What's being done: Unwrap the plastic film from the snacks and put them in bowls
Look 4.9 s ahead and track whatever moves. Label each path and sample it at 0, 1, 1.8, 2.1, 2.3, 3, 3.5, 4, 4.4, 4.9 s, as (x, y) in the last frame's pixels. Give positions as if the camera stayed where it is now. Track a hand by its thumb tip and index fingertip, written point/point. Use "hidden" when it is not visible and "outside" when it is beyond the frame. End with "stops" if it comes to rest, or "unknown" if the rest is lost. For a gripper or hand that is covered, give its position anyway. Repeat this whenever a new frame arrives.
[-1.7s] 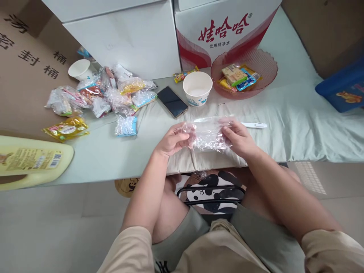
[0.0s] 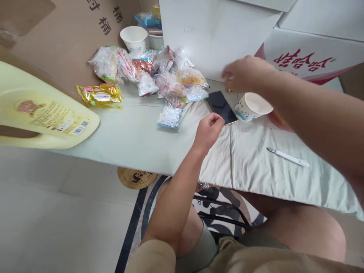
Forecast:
small yellow snack packet: (192, 79) (231, 131) (234, 133) (241, 141) (238, 148) (244, 150) (236, 146) (241, 148) (241, 148) (244, 153)
clear plastic film: (192, 77) (231, 130) (233, 132) (240, 141) (237, 148) (244, 153) (235, 146) (249, 147) (248, 146) (251, 151)
white pen-shaped craft knife: (288, 157) (288, 157) (280, 153) (290, 147) stops
left hand: (222, 121)/(222, 126) (259, 147)/(239, 130) (257, 137)/(239, 127) (260, 141)/(245, 135) (243, 143)/(242, 133) (256, 152)/(253, 147) (222, 122)/(221, 126) (248, 154)/(244, 154) (249, 159)/(250, 156) (260, 163)/(250, 159)
right hand: (216, 85)/(219, 78) (293, 161)/(288, 152) (284, 161)/(284, 150) (275, 160)/(271, 160) (276, 163)/(273, 160) (271, 169)/(267, 170) (280, 164)/(278, 165) (283, 151)/(294, 142) (271, 154)/(279, 146) (297, 147)/(292, 150)

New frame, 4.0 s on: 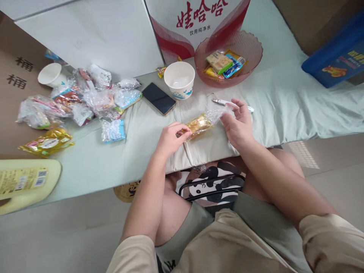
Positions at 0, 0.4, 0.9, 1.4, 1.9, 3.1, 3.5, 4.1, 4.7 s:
small yellow snack packet: (198, 126) (198, 126) (201, 130) (205, 119) (202, 123) (210, 121) (209, 126) (211, 126) (212, 126)
clear plastic film: (205, 121) (204, 121) (207, 125) (202, 112) (192, 122) (198, 122) (197, 132) (192, 140) (188, 127)
left hand: (191, 133)/(190, 134) (193, 137)/(194, 133) (201, 137)/(192, 137) (202, 121)/(198, 131) (203, 124)/(196, 135) (196, 131)/(191, 137) (187, 126)/(181, 133) (185, 127)/(182, 120) (165, 111)/(168, 120)
right hand: (223, 114)/(229, 100) (213, 122)/(218, 110) (223, 107)/(227, 110) (203, 135)/(204, 116) (205, 133)/(205, 119) (208, 126)/(207, 117) (217, 120)/(206, 122) unknown

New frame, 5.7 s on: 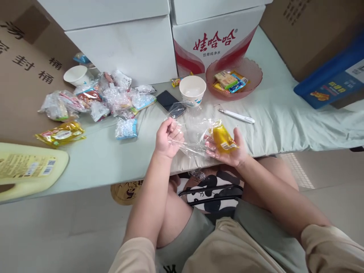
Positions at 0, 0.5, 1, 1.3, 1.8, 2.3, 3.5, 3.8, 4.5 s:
small yellow snack packet: (222, 138) (216, 148) (225, 78) (250, 85) stops
clear plastic film: (193, 133) (172, 137) (169, 142) (185, 145) (197, 123) (202, 128) (201, 151) (199, 153) (204, 138)
left hand: (172, 117)/(170, 133) (125, 115)/(136, 136) (137, 115)/(146, 136) (156, 114)/(155, 134) (169, 110)/(167, 126) (178, 124)/(176, 123) (180, 122)/(177, 130) (188, 130)/(184, 133) (185, 133)/(199, 135)
right hand: (225, 131)/(212, 134) (214, 151)/(203, 139) (220, 99)/(221, 77) (208, 125)/(206, 133) (236, 105)/(233, 108) (219, 124)/(232, 104) (246, 117)/(224, 120) (211, 159)/(199, 140) (210, 137)/(210, 142)

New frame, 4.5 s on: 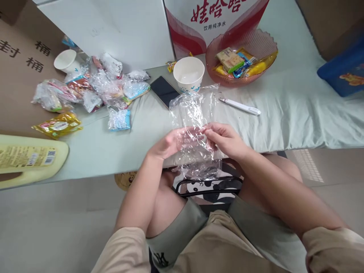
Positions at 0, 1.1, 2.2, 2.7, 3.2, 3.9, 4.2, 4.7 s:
clear plastic film: (195, 133) (200, 130) (185, 74) hidden hidden hidden hidden hidden
light blue snack packet: (119, 119) (119, 119) (119, 119) (119, 119) (119, 126) (194, 112) (194, 110) (184, 112)
clear plastic film: (119, 118) (119, 118) (119, 118) (119, 118) (119, 125) (195, 111) (196, 110) (185, 111)
white pen-shaped craft knife: (241, 106) (241, 106) (241, 106) (241, 106) (241, 106) (236, 105) (224, 112) (233, 106)
left hand: (171, 128)/(192, 128) (193, 126)/(190, 120) (156, 108)/(162, 102) (168, 118)/(161, 128) (190, 132)/(193, 123) (195, 116)/(185, 101) (196, 117)/(188, 100) (191, 119)/(182, 103)
right hand: (201, 132)/(203, 137) (207, 124)/(206, 123) (182, 80)/(181, 75) (163, 73)/(172, 62) (126, 128)/(107, 125) (233, 111)/(232, 100) (227, 112)/(220, 115) (234, 110)/(230, 104)

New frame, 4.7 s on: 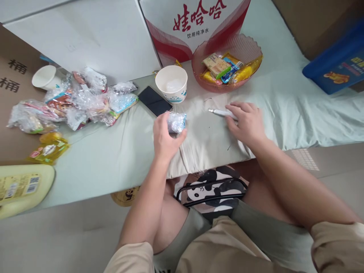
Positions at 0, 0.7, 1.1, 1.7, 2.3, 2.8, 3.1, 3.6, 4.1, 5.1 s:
light blue snack packet: (177, 123) (191, 138) (185, 135) (184, 135) (186, 137) (191, 155) (184, 149) (192, 144) (188, 140) (185, 144)
clear plastic film: (177, 122) (187, 135) (183, 134) (182, 132) (181, 136) (185, 156) (183, 147) (188, 144) (185, 141) (186, 145)
left hand: (184, 131)/(173, 115) (176, 124)/(171, 128) (167, 127)/(166, 129) (159, 128)/(152, 128) (164, 134)/(164, 134) (186, 156)/(178, 153) (173, 139)/(170, 142) (181, 145)/(175, 133) (171, 137)/(175, 135) (170, 161)/(168, 138)
right hand: (226, 118)/(222, 112) (192, 144)/(189, 126) (198, 137)/(193, 134) (214, 128)/(210, 131) (214, 128)/(210, 130) (205, 155)/(199, 151) (207, 152)/(198, 155) (204, 152)/(202, 144) (200, 161)/(193, 159) (204, 148)/(197, 126)

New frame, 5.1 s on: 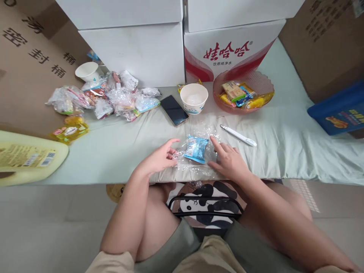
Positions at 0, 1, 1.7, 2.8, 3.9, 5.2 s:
light blue snack packet: (196, 149) (196, 149) (252, 107) (231, 103) stops
clear plastic film: (195, 152) (196, 153) (192, 149) (193, 156) (191, 159) (200, 159)
left hand: (178, 163)/(180, 142) (175, 129)/(177, 134) (175, 129)/(174, 134) unknown
right hand: (210, 158)/(209, 137) (223, 149)/(220, 144) (242, 119)/(243, 100) (208, 163)/(199, 141) (216, 156)/(212, 143) (208, 162)/(215, 159)

